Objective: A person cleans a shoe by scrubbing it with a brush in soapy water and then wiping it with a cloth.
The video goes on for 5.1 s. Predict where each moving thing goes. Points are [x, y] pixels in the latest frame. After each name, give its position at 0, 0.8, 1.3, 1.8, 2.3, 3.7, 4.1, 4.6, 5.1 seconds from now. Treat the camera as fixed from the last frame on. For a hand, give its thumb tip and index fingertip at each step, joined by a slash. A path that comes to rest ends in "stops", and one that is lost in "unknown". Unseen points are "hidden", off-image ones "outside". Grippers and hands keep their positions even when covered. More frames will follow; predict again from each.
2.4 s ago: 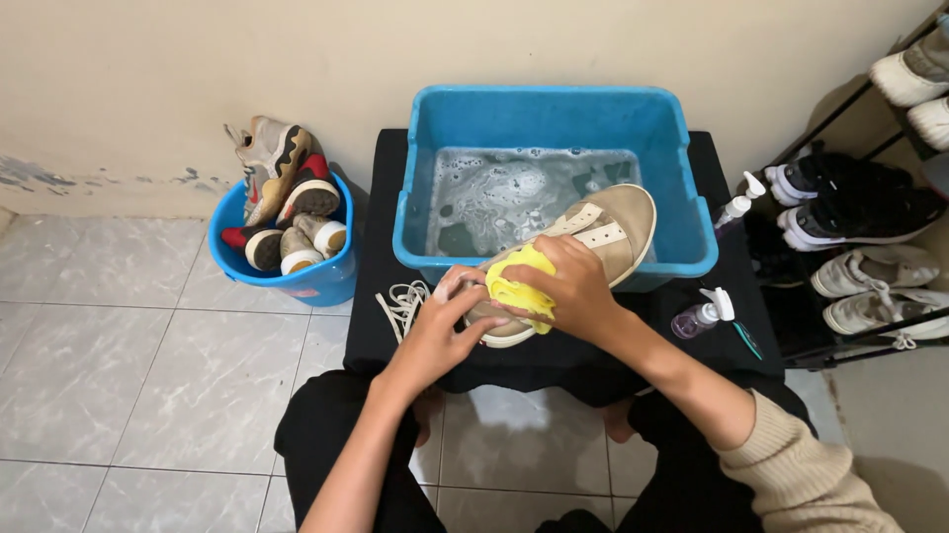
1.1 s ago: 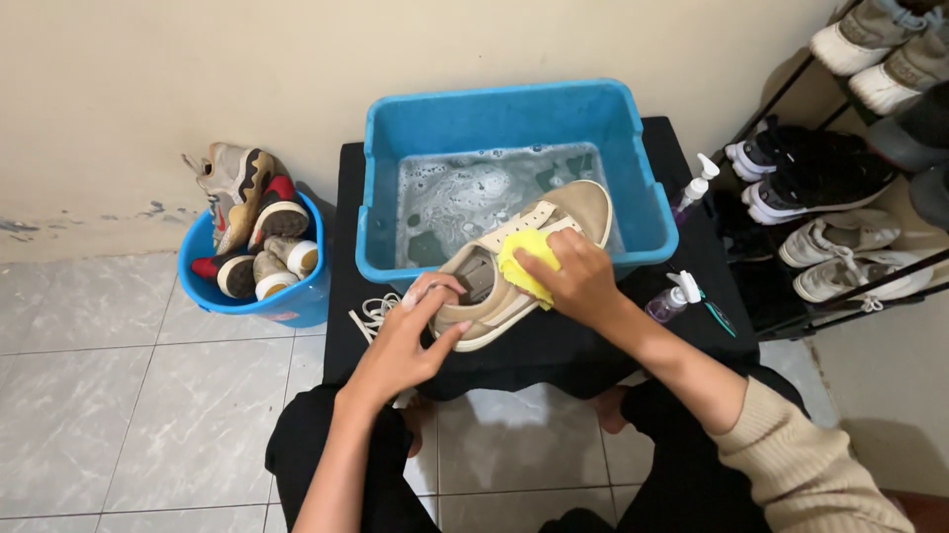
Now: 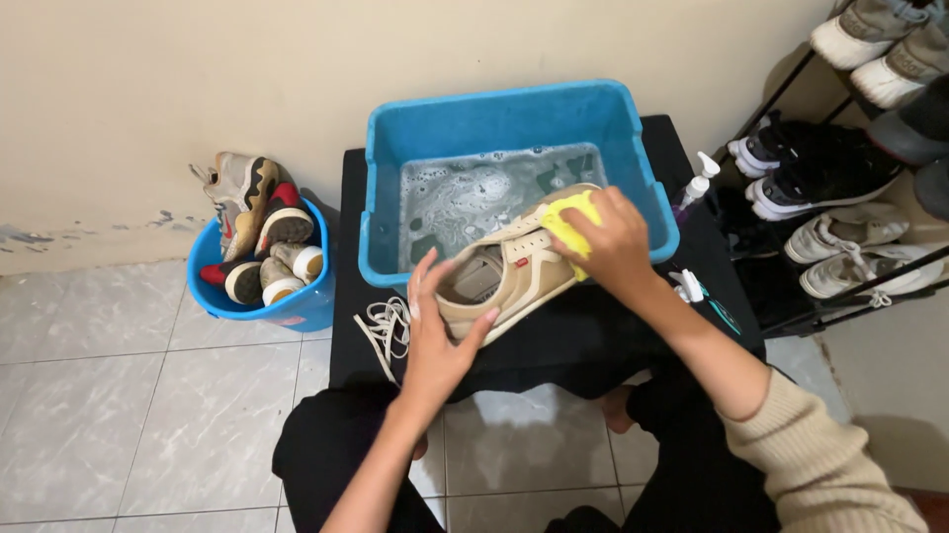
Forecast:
beige sneaker with white stripe: [519, 266] [518, 258] [511, 263] [512, 250] [495, 242] [496, 245] [493, 243] [509, 226] [567, 214]
yellow cloth: [571, 227] [593, 200] [607, 200] [609, 205] [495, 316] [594, 227] [580, 245] [628, 156] [737, 180]
left hand: [498, 315]/[454, 266] [476, 296]/[434, 272] [470, 294]/[426, 266] [480, 296]/[436, 230] [459, 301]/[430, 248] [455, 314]/[413, 261] [456, 313]/[410, 261] [458, 304]/[416, 253] [516, 272]/[437, 190]
right hand: [545, 235]/[561, 212] [568, 214]/[580, 193] [586, 192]/[603, 179] [593, 194]/[609, 185] [477, 343]/[512, 300] [568, 231]/[586, 206] [558, 255]/[572, 229] [645, 139]/[632, 122] [692, 191]/[794, 164]

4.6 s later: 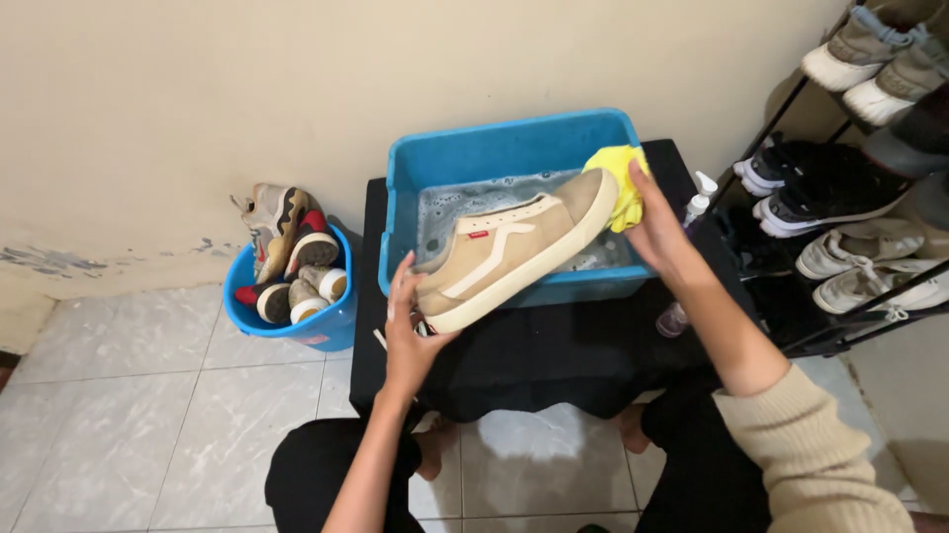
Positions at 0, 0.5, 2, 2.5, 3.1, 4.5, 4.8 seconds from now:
beige sneaker with white stripe: [512, 249] [561, 235] [472, 305] [463, 297] [479, 260] [473, 277] [471, 284]
yellow cloth: [620, 184] [709, 200] [559, 322] [545, 286] [570, 258] [484, 341] [532, 251]
left hand: [464, 321]/[426, 273] [518, 290]/[445, 217] [501, 348]/[443, 315] [479, 334]/[431, 307] [464, 260]/[411, 232] [436, 385]/[441, 348] [431, 385]/[434, 338]
right hand: [634, 168]/[623, 153] [670, 211]/[758, 185] [533, 361]/[532, 320] [539, 302]/[534, 272] [553, 270]/[555, 236] [475, 359]/[462, 339] [541, 278]/[518, 251]

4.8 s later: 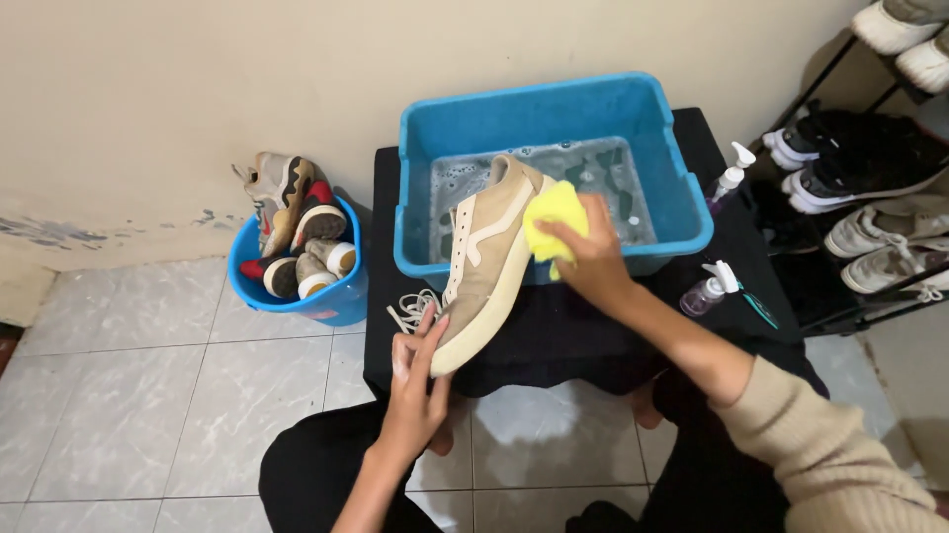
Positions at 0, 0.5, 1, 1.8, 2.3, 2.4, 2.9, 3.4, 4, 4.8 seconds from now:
beige sneaker with white stripe: [489, 259] [482, 260] [488, 256] [482, 258] [481, 254] [484, 251] [485, 248] [480, 247] [467, 242] [474, 240]
yellow cloth: [555, 224] [566, 218] [547, 262] [570, 208] [554, 239] [506, 328] [583, 207] [587, 209] [584, 208] [596, 219]
left hand: [447, 365]/[451, 318] [440, 360]/[439, 318] [432, 361]/[441, 319] [432, 361]/[441, 315] [428, 361]/[437, 316] [424, 360]/[433, 316] [411, 343]/[413, 301] [410, 292]/[349, 282] [384, 279]/[365, 285] [391, 274]/[372, 281]
right hand: [563, 253]/[540, 223] [571, 248]/[552, 217] [537, 286]/[528, 257] [572, 241]/[554, 205] [544, 271]/[537, 237] [520, 356]/[487, 332] [578, 189]/[569, 181] [560, 197]/[574, 187] [563, 209]/[575, 188] [579, 205]/[586, 196]

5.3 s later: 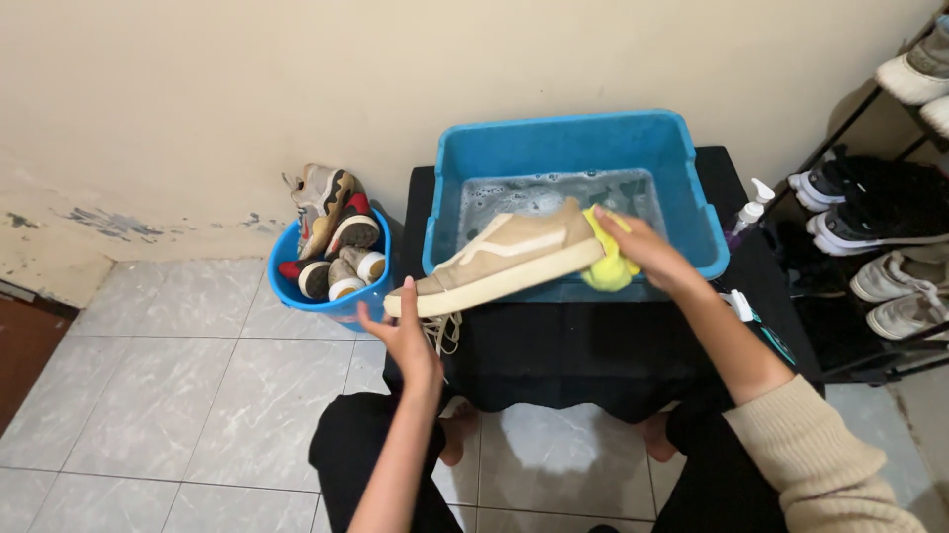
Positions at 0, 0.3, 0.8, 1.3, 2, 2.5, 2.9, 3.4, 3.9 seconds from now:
beige sneaker with white stripe: [504, 261] [501, 269] [461, 287] [504, 311] [519, 322] [517, 342] [526, 344] [547, 348] [556, 338]
yellow cloth: [609, 249] [606, 256] [603, 293] [560, 292] [571, 380] [577, 384] [630, 227] [611, 231] [618, 236]
left hand: [410, 279]/[362, 304] [381, 287]/[378, 295] [339, 261]/[367, 232] [393, 249]/[427, 221] [487, 261]/[488, 240] [493, 303]/[482, 280] [508, 295]/[499, 274] [535, 302]/[525, 278] [541, 290]/[527, 266]
right hand: [592, 212]/[589, 228] [590, 222]/[590, 231] [590, 264]/[589, 264] [576, 290]/[551, 308] [547, 363]/[544, 340] [565, 399]/[542, 348] [624, 235]/[639, 210] [610, 240]/[604, 221] [641, 233]/[628, 212]

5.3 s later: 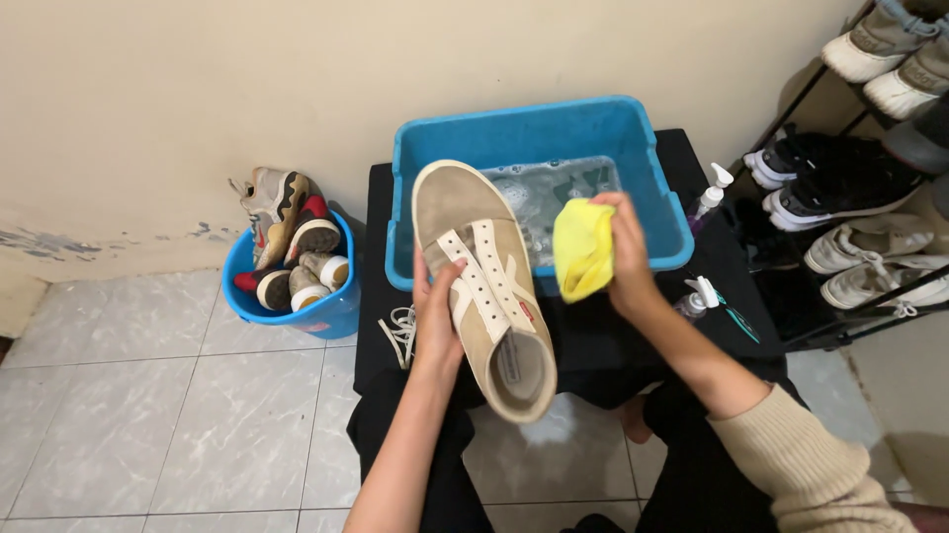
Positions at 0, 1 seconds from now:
yellow cloth: [583, 249] [659, 220]
left hand: [462, 259]/[421, 232] [454, 263]/[438, 247]
right hand: [610, 216]/[596, 204] [676, 230]/[676, 196]

